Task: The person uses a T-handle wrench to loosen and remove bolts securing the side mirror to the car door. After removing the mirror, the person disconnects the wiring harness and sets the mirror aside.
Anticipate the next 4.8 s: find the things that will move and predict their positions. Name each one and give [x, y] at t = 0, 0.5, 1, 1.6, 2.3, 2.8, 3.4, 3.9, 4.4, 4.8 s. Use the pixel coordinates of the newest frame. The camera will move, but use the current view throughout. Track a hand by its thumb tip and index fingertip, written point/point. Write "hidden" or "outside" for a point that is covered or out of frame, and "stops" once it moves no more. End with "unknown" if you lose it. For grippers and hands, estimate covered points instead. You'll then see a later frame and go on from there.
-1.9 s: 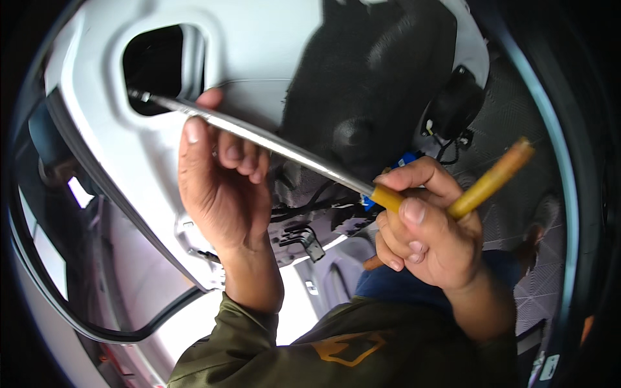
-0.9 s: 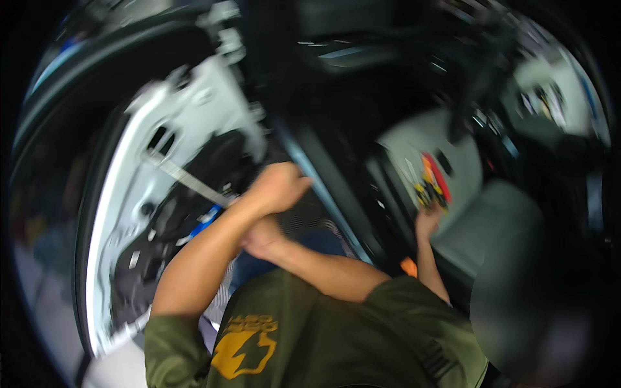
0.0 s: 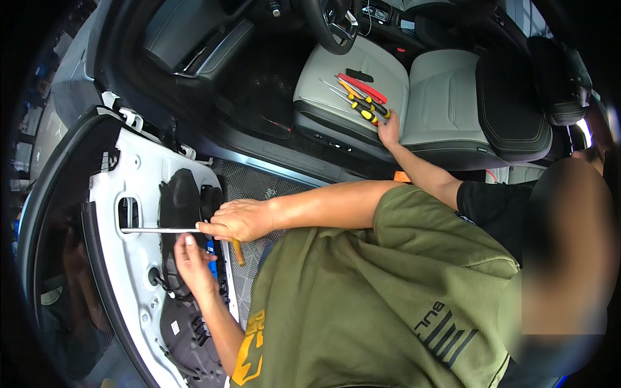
T-handle wrench with yellow grip: [188, 231] [190, 227] [183, 241] [181, 247] [181, 252] [179, 249] [212, 297] [226, 297] [231, 304] [234, 311]
left hand: [188, 236]/[193, 233] [186, 222]/[198, 222] [184, 236]/[197, 235] [176, 239]/[189, 241] [178, 245]/[187, 245] [177, 243]/[186, 242] [212, 293]/[223, 287] [225, 294]/[234, 287] [229, 303]/[237, 296] [232, 302]/[242, 295]
right hand: [221, 240]/[202, 227] [241, 213]/[238, 219] [276, 168]/[277, 165] [228, 245]/[210, 236] [255, 231]/[251, 213] [297, 181]/[289, 161] [337, 161]/[330, 159] [353, 158]/[345, 151] [319, 186]/[315, 181] [277, 301]/[263, 308]

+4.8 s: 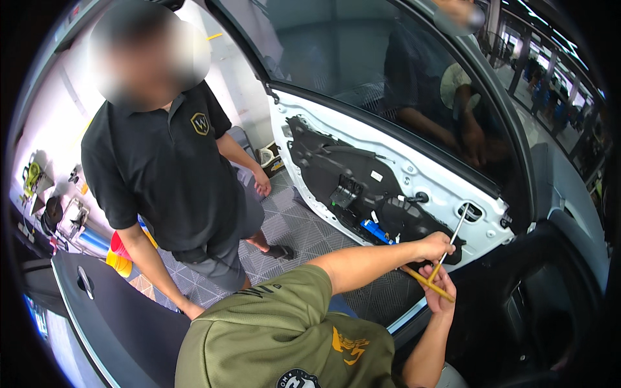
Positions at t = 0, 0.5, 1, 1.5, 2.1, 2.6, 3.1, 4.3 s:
T-handle wrench with yellow grip: [449, 244] [450, 237] [476, 224] [475, 228] [473, 217] [472, 223] [448, 231] [452, 237]
left hand: [455, 248]/[448, 254] [461, 233]/[451, 236] [485, 216]/[481, 223] [485, 213]/[481, 220] [482, 205]/[479, 212] [483, 208]/[481, 212] [463, 222]/[457, 227] [463, 224]/[458, 226]
right hand: [447, 274]/[436, 260] [439, 253]/[440, 260] [467, 236]/[468, 243] [466, 242]/[474, 245] [462, 246]/[462, 245] [455, 249]/[460, 253] [424, 260]/[429, 251] [444, 248]/[444, 252]

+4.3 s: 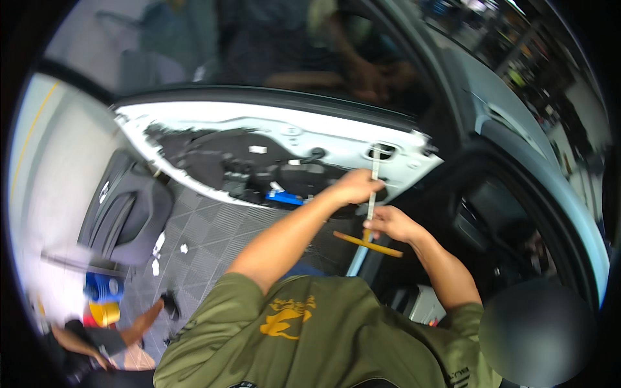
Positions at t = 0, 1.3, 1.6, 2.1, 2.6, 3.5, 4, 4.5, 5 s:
T-handle wrench with yellow grip: [372, 206] [397, 192] [384, 187] [392, 186] [404, 195] [380, 193] [386, 185] stops
left hand: [382, 185]/[376, 187] [409, 161]/[409, 165] [399, 159]/[396, 167] [404, 146]/[402, 147] [421, 152]/[417, 147] [388, 168]/[390, 174] [392, 161]/[395, 166] [390, 160]/[394, 167] [392, 164]/[390, 168]
right hand: [365, 225]/[367, 226] [391, 235]/[385, 229] [375, 226]/[375, 223] [379, 217]/[383, 221] [393, 216]/[396, 218] [412, 154]/[405, 145] [408, 138]/[402, 137] [400, 136]/[395, 137] [399, 139]/[394, 138]

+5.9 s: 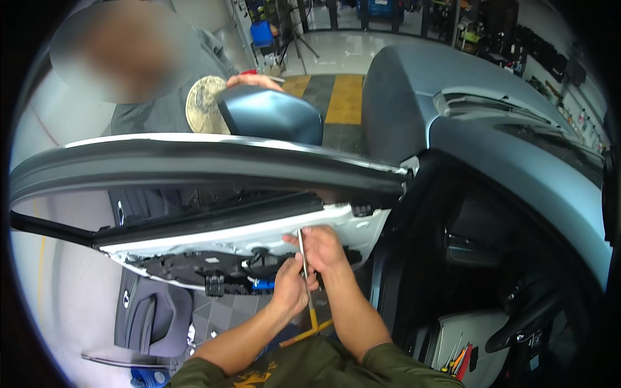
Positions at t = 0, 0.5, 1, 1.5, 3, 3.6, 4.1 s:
T-handle wrench with yellow grip: [307, 285] [300, 275] [302, 274] [303, 281] [287, 287] stops
left hand: [297, 250]/[308, 257] [299, 252]/[300, 258] [294, 249]/[304, 258] [305, 260]/[306, 266] [289, 270]/[294, 278] unknown
right hand: [310, 223]/[301, 226] [303, 224]/[296, 217] [302, 224]/[295, 228] [306, 225]/[300, 223] [305, 218]/[296, 209] stops

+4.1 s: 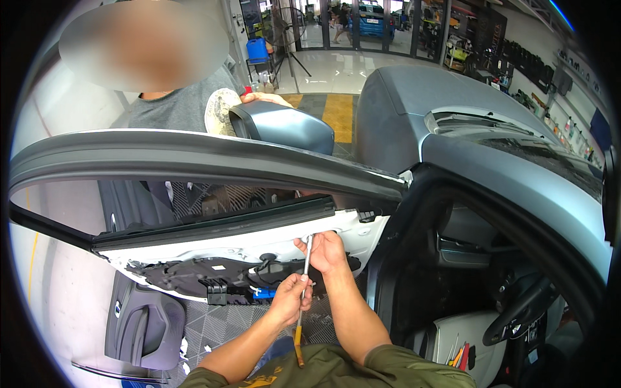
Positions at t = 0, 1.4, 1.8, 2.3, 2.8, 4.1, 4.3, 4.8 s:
T-handle wrench with yellow grip: [304, 291] [378, 312] [372, 328] [367, 322] [325, 303] [323, 332] [338, 338] [375, 368]
left hand: [305, 276]/[309, 284] [334, 268]/[337, 276] [332, 275]/[335, 283] [328, 277]/[331, 284] [306, 285]/[310, 292] [314, 305]/[325, 309] [329, 311]/[339, 317] [368, 331]/[368, 333]
right hand: [319, 225]/[311, 218] [345, 211]/[338, 208] [342, 214]/[335, 210] [340, 213]/[335, 207] [327, 217]/[321, 210] [332, 316]/[327, 308] [344, 323]/[339, 316] [366, 347]/[370, 337]

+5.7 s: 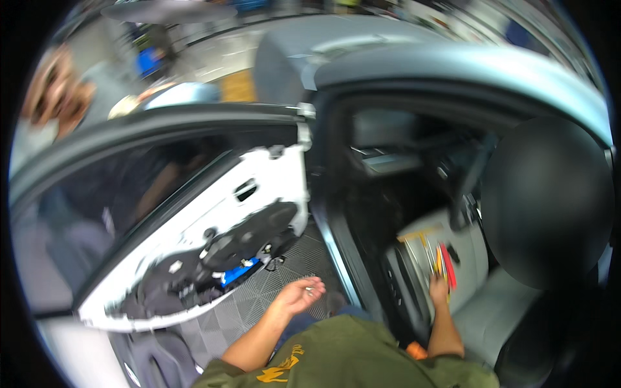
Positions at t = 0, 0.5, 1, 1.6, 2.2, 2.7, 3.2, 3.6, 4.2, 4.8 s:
T-handle wrench with yellow grip: [429, 256] [427, 251] [408, 247] hidden hidden hidden hidden hidden hidden hidden
small silver bolt: [310, 289] [292, 303] [275, 267] [243, 250] [242, 303] outside [131, 377] hidden hidden hidden
left hand: [310, 281]/[315, 279] [291, 291]/[295, 286] [279, 267]/[281, 263] [235, 251]/[235, 246] [219, 317]/[219, 316] outside outside [95, 350]/[97, 348] [75, 244]/[78, 244] [95, 172]/[97, 173]
right hand: [431, 273]/[433, 276] [434, 271]/[437, 274] [309, 258]/[304, 263] [245, 252]/[241, 260] [242, 302]/[240, 310] outside [129, 375]/[131, 377] [100, 340]/[101, 341] [83, 278]/[85, 280] [93, 199]/[94, 200]

